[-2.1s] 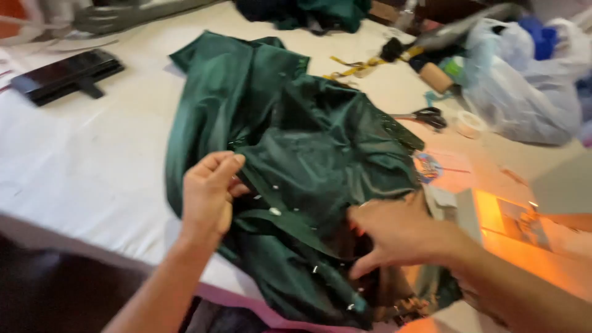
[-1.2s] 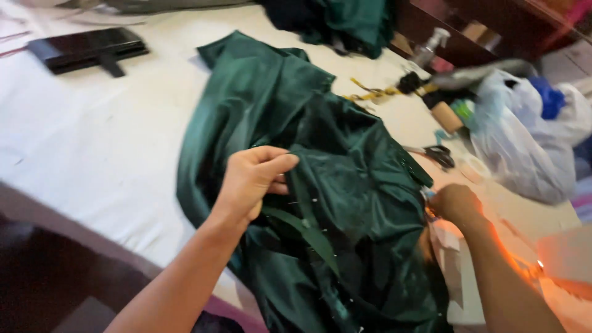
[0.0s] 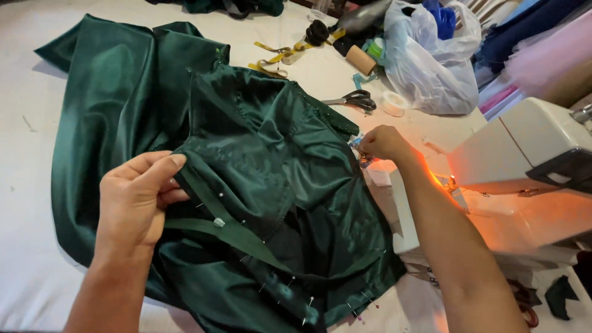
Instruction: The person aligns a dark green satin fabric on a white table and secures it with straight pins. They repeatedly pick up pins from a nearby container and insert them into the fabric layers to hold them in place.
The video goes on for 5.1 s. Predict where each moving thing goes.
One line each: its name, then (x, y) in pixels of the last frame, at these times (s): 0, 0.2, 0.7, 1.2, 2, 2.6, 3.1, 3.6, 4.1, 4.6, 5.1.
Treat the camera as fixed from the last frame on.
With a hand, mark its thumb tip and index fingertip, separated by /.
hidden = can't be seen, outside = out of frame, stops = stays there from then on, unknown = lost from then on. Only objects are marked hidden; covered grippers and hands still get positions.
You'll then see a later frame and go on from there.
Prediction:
dark green satin dress: (222, 166) (223, 165) (231, 163) (244, 156) (214, 157) (223, 148) stops
left hand: (180, 156)/(176, 156) (187, 155)/(182, 156) (252, 133)/(247, 133) (220, 127)/(216, 126) (222, 119)/(218, 120) (218, 116)/(215, 118) stops
right hand: (369, 148)/(365, 156) (365, 153)/(363, 156) (355, 147)/(354, 144) (375, 137)/(374, 139) (275, 89)/(281, 70) (237, 109)/(240, 105) (236, 111)/(239, 107) (232, 110)/(234, 108) (235, 115)/(235, 116) (233, 114)/(236, 111) (231, 118)/(232, 114)

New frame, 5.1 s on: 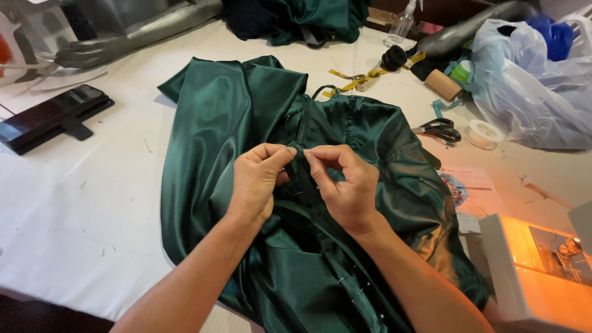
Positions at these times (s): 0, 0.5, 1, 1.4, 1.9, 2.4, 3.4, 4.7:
right hand: (310, 157)/(312, 153) (311, 157)/(313, 153) (309, 160)/(309, 159) (308, 159)/(304, 162) (307, 158)/(303, 162) (311, 148)/(312, 147) (316, 147)/(315, 147) (317, 144)/(316, 144)

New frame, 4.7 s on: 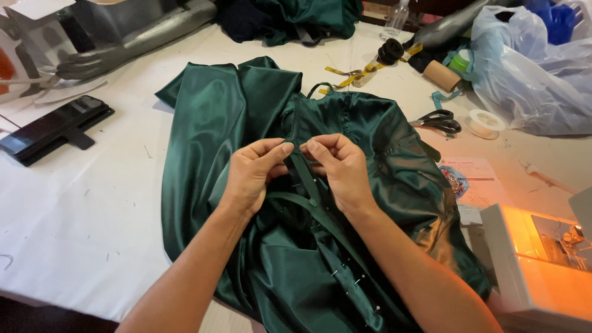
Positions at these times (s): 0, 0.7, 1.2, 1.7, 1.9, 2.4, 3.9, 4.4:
straight pin: (301, 148) (300, 152) (301, 152) (295, 152) (292, 154) (293, 154) (292, 154) (248, 189)
left hand: (293, 145)/(289, 141) (292, 150)/(290, 145) (294, 150)/(291, 145) (286, 149)/(284, 149) stops
right hand: (310, 142)/(309, 141) (309, 147)/(308, 147) (306, 151)/(307, 151) (299, 149)/(299, 145) (294, 162)/(305, 143) (297, 159)/(300, 146) (295, 160)/(299, 144) (304, 167)/(306, 140)

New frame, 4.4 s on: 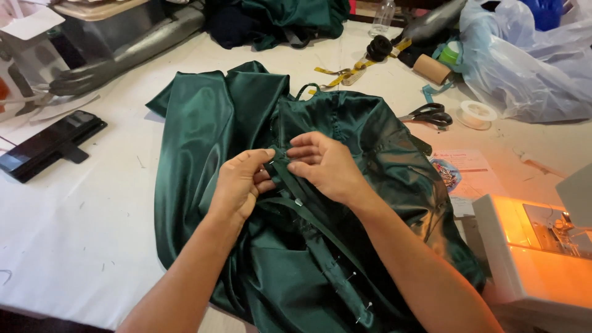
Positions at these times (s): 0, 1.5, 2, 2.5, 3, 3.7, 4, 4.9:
dark green satin dress: (289, 190) (286, 204) (282, 204) (284, 204) (282, 204) (282, 205) (283, 203) (295, 202)
left hand: (274, 151)/(270, 155) (258, 185)/(256, 200) (247, 183)/(255, 198) (245, 187)/(251, 204) (245, 205)/(244, 214) (259, 204)/(253, 214) (260, 203)/(251, 216) (253, 204)/(237, 215)
right hand: (291, 168)/(293, 142) (314, 243)/(321, 232) (302, 240)/(298, 245) (293, 257)/(292, 235) (291, 257)/(290, 221) (298, 247)/(302, 238) (297, 256)/(304, 241) (450, 177)/(452, 174)

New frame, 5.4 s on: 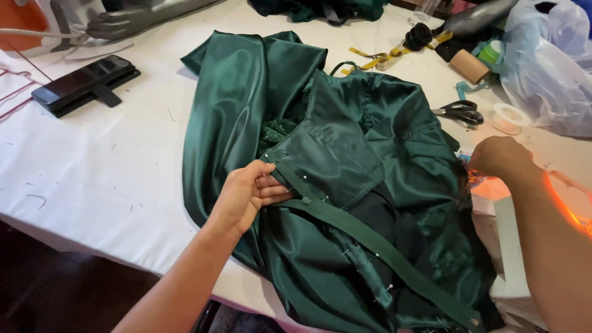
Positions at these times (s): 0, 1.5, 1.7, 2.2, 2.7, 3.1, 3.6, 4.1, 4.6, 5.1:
left hand: (271, 168)/(277, 177) (277, 170)/(262, 179) (280, 167)/(263, 181) (284, 166)/(268, 181) (282, 166)/(268, 180) (283, 170)/(276, 178) (288, 170)/(275, 181) (289, 170)/(277, 181) (290, 174)/(282, 178) (290, 174)/(283, 175)
right hand: (486, 171)/(485, 172) (475, 155)/(481, 154) (477, 159)/(470, 146) (477, 155)/(475, 150) (484, 152)/(480, 151) (438, 106)/(437, 94) (298, 160)/(293, 156) (301, 163)/(296, 159) (294, 168)/(289, 171) (295, 164)/(294, 163)

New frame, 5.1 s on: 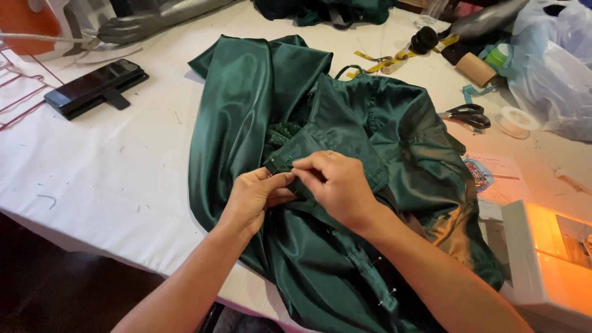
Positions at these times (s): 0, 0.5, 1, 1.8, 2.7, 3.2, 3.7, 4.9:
right hand: (299, 167)/(298, 166) (302, 162)/(299, 159) (298, 166)/(299, 167) (294, 173)/(299, 172) (304, 159)/(307, 162) (307, 160)/(308, 164) (306, 159)/(312, 172) (311, 150)/(316, 180)

